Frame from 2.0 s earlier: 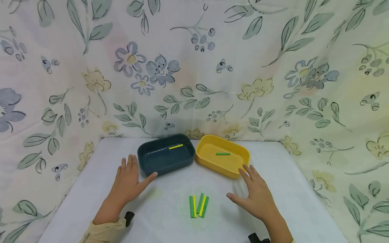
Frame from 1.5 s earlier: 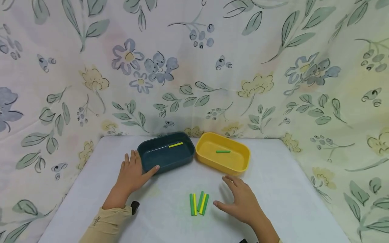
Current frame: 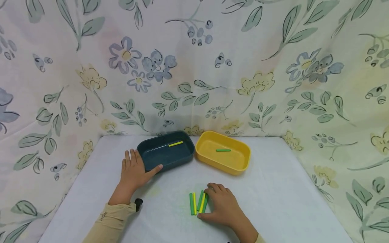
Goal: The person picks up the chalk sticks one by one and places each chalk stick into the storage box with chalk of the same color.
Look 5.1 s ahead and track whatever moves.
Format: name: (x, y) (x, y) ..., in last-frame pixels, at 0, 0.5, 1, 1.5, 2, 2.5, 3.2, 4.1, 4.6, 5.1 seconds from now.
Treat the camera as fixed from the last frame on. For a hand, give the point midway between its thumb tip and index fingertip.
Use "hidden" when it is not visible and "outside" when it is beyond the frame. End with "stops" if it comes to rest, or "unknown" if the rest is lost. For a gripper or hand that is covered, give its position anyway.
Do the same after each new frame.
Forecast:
yellow chalk stick: (202, 203) (203, 198) (204, 189) (195, 179) (194, 161) (187, 151) (187, 155) (174, 145) stops
right hand: (200, 205) (201, 200) (203, 191) (193, 181) (192, 162) (186, 152) (185, 152) (191, 155) (189, 177) (190, 207)

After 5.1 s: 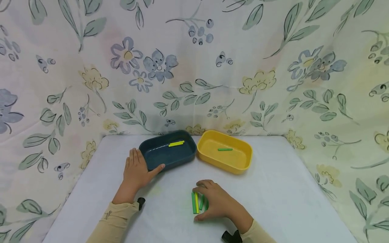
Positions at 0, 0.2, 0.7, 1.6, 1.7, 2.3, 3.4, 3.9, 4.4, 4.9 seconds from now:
yellow chalk stick: (197, 203) (197, 203) (197, 201) (196, 199) (197, 199) (197, 185) (191, 152) (187, 151) hidden hidden
right hand: (192, 206) (192, 206) (192, 204) (192, 203) (193, 203) (194, 188) (187, 152) (184, 152) (184, 152) (194, 152)

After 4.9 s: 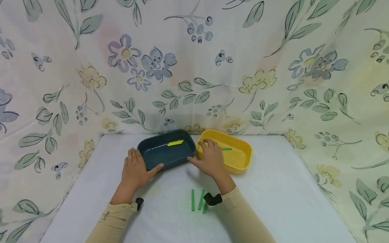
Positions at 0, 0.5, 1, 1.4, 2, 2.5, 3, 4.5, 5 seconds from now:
right hand: (193, 152) (206, 153) (216, 160) (226, 159) (232, 156) unknown

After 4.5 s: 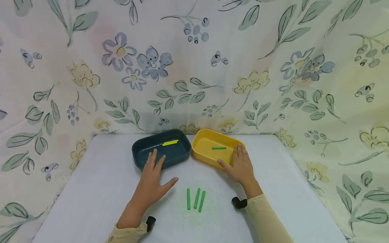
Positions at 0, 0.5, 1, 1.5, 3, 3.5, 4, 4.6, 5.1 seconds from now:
green chalk stick: (188, 198) (188, 198) (188, 198) (188, 198) (189, 198) (189, 199) (188, 197) (189, 193) (192, 190)
left hand: (170, 168) (176, 175) (184, 184) (187, 194) (189, 200) (189, 202) (188, 199) (189, 195) (193, 192)

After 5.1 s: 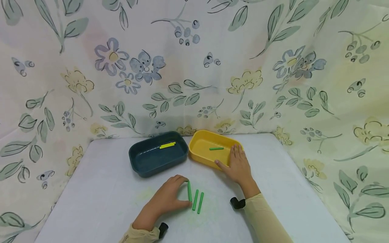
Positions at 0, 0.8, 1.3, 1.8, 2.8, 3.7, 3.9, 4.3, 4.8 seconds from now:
green chalk stick: (190, 192) (192, 181) (192, 174) (195, 166) (201, 155) (201, 150) (201, 149) (202, 150) hidden
left hand: (190, 194) (192, 182) (193, 175) (196, 167) (201, 156) (201, 151) stops

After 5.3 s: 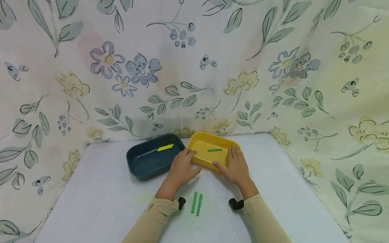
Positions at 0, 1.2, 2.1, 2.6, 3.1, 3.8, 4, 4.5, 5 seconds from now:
green chalk stick: (194, 202) (194, 202) (194, 203) (197, 205) (200, 205) (200, 205) (200, 204) (201, 203) (203, 196)
left hand: (199, 161) (195, 196) (197, 205) (200, 208) (203, 208) (204, 208) (203, 208) (204, 206) (205, 198)

